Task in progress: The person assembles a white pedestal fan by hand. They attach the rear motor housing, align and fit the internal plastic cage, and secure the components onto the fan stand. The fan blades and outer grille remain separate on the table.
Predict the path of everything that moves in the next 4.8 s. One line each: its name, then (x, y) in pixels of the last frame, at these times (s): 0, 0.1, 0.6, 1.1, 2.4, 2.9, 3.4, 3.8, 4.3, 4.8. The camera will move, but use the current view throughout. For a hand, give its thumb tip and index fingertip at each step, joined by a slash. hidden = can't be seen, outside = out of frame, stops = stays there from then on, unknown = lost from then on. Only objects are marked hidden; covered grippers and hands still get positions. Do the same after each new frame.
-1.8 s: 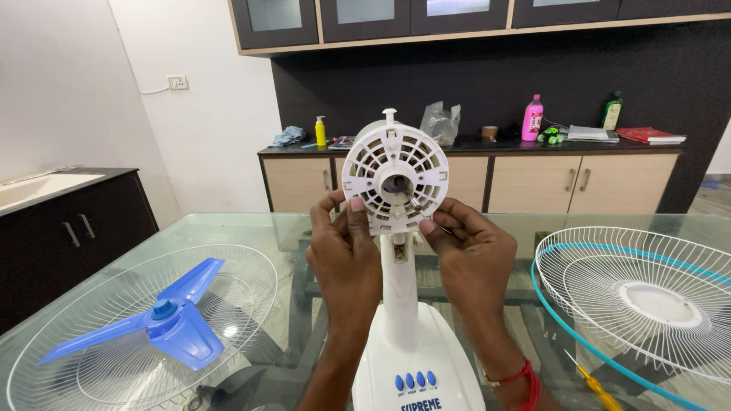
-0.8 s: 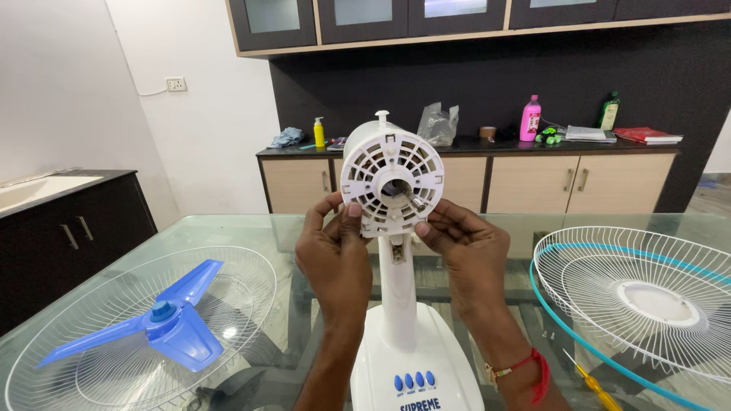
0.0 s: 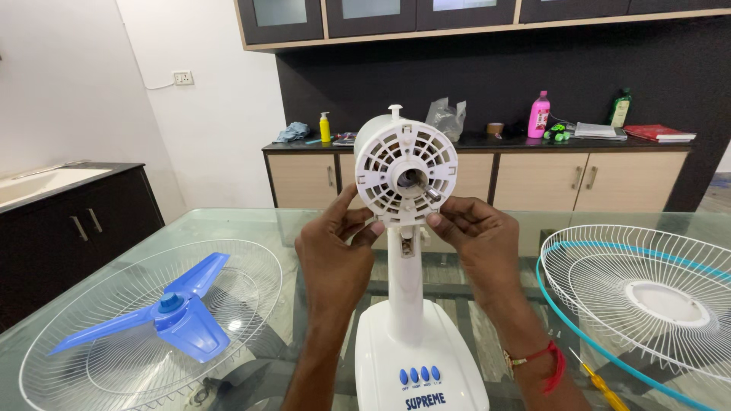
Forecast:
round white slotted motor cover: (407, 172) (408, 173) (402, 176) (411, 174) (427, 170) (420, 176) (443, 176) (442, 169) stops
white fan motor housing: (386, 140) (390, 139) (400, 131) (403, 132) (383, 151) (374, 153) (379, 163) (372, 164) (368, 172) (366, 173)
left hand: (381, 228)/(358, 181) (381, 225)/(360, 177) (372, 225)/(359, 190) (385, 220)/(376, 198) (390, 231)/(380, 205) (376, 207)/(369, 193) (390, 218)/(355, 190) (367, 194)/(347, 181) (385, 202)/(325, 177) (381, 201)/(349, 176)
right hand: (433, 219)/(436, 206) (434, 220)/(437, 205) (426, 222)/(433, 208) (432, 219)/(438, 207) (410, 226)/(450, 197) (383, 238)/(483, 169) (397, 224)/(469, 154) (415, 224)/(481, 148) (437, 212)/(480, 138) (442, 195)/(463, 142)

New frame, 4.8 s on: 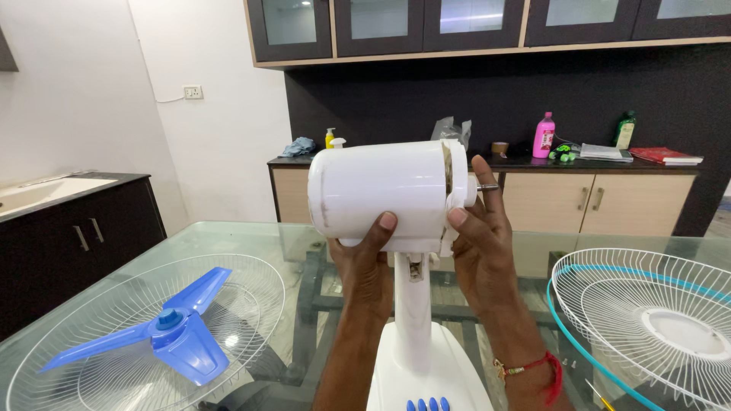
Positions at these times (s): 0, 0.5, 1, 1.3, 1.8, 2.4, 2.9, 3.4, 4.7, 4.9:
left hand: (393, 223)/(360, 196) (389, 223)/(350, 197) (388, 223)/(356, 198) (389, 224)/(351, 195) (388, 220)/(352, 192) (384, 219)/(347, 201) (381, 220)/(356, 203) (385, 222)/(347, 205) (390, 222)/(350, 203) (389, 222)/(350, 199)
right hand: (454, 218)/(474, 165) (461, 211)/(485, 167) (455, 217)/(490, 175) (458, 217)/(489, 176) (455, 217)/(485, 177) (445, 221)/(472, 179) (450, 228)/(443, 193) (478, 206)/(451, 192) (460, 219)/(444, 201) (463, 219)/(445, 197)

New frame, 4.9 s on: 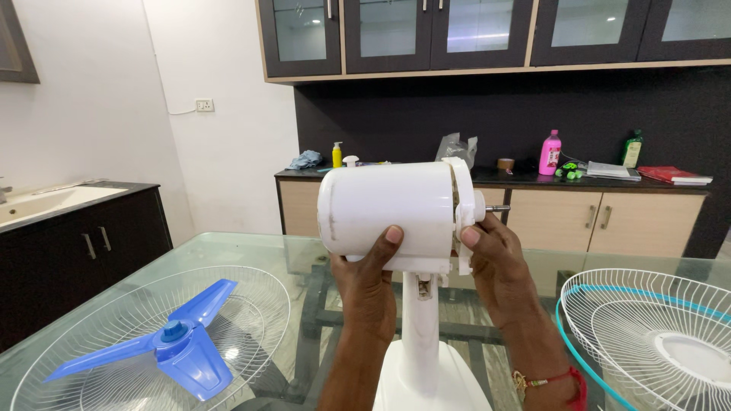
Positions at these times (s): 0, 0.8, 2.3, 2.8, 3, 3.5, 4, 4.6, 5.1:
round white slotted motor cover: (465, 210) (459, 211) (459, 208) (461, 209) (460, 209) (461, 208) (460, 206) (453, 209) (451, 205)
left hand: (397, 239)/(356, 214) (398, 233)/(351, 216) (416, 252)/(355, 223) (418, 250)/(365, 222) (419, 248)/(367, 222) (419, 247)/(371, 222) (420, 242)/(368, 219) (412, 239)/(364, 216) (410, 245)/(366, 218)
right hand: (470, 236)/(451, 213) (456, 242)/(448, 213) (435, 272)/(506, 202) (438, 271)/(471, 237) (441, 269)/(467, 250) (445, 264)/(472, 254) (442, 259)/(469, 253) (434, 265)/(462, 255) (439, 263)/(456, 242)

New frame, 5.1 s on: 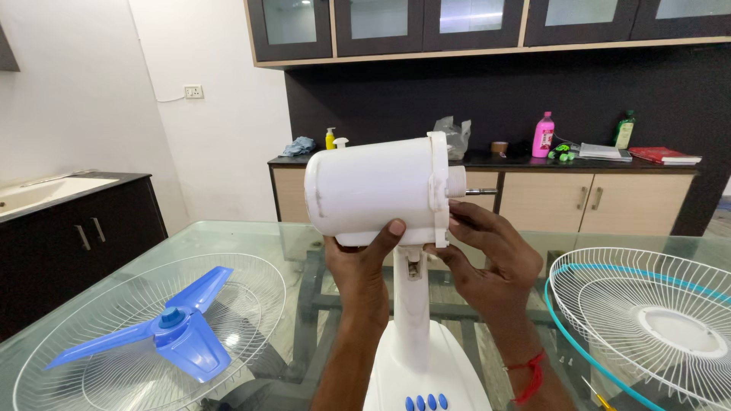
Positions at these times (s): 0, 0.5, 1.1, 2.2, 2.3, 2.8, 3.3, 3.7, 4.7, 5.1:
right hand: (430, 245)/(447, 224) (434, 244)/(444, 229) (426, 246)/(481, 191) (441, 254)/(440, 136) (443, 252)/(441, 136) (445, 250)/(443, 137) (450, 248)/(449, 133) (452, 250)/(445, 136) (456, 246)/(439, 136) (457, 245)/(443, 132)

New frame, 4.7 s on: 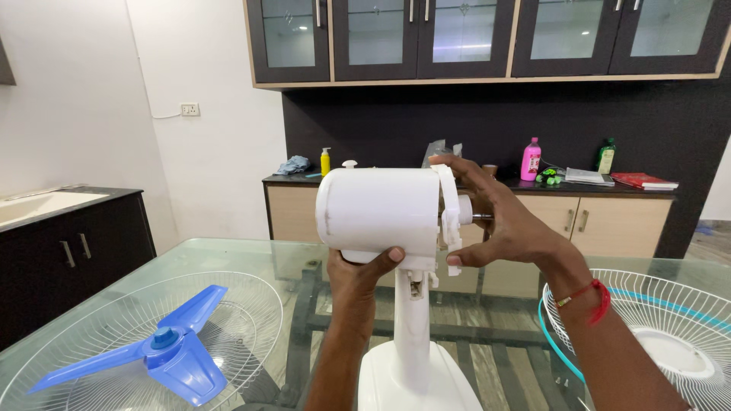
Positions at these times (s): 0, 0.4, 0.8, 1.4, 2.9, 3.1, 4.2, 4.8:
round white slotted motor cover: (452, 215) (453, 214) (452, 214) (447, 214) (443, 212) (441, 210) (434, 214) (436, 217)
left hand: (405, 252)/(367, 222) (406, 252)/(369, 221) (408, 252)/(370, 219) (411, 253)/(374, 220) (412, 245)/(366, 221) (409, 246)/(367, 219) (410, 242)/(316, 218) (449, 262)/(346, 211)
right hand: (455, 267)/(438, 161) (456, 266)/(442, 157) (448, 263)/(439, 160) (441, 260)/(437, 160) (443, 275)/(444, 158) (446, 279)/(440, 157) (447, 248)/(449, 225) (447, 258)/(439, 246)

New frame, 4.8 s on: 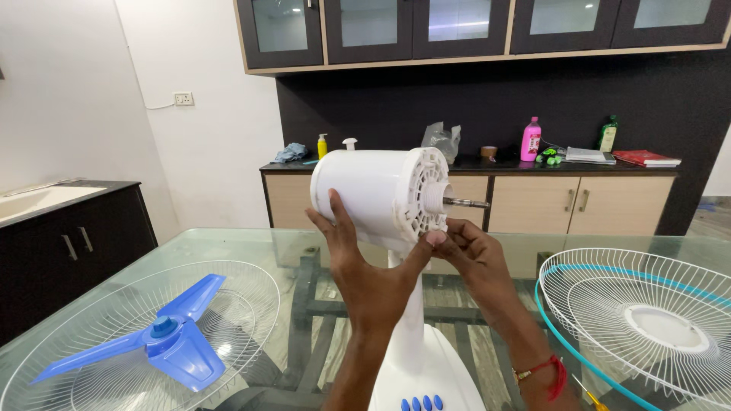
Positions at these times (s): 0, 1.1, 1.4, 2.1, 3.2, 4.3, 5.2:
round white slotted motor cover: (425, 196) (399, 204) (398, 206) (389, 196) (383, 196) (382, 198) (385, 202)
white fan motor housing: (360, 194) (450, 183) (448, 185) (459, 192) stops
left hand: (437, 242)/(331, 192) (392, 240)/(367, 191) (427, 247)/(369, 193) (397, 243)/(369, 203) (406, 247)/(386, 208) (393, 244)/(378, 205) (399, 253)/(389, 212)
right hand: (437, 238)/(430, 226) (462, 225)/(483, 208) (445, 241)/(503, 174) (419, 246)/(517, 176) (408, 244)/(526, 189) (435, 247)/(518, 178) (440, 237)/(520, 181)

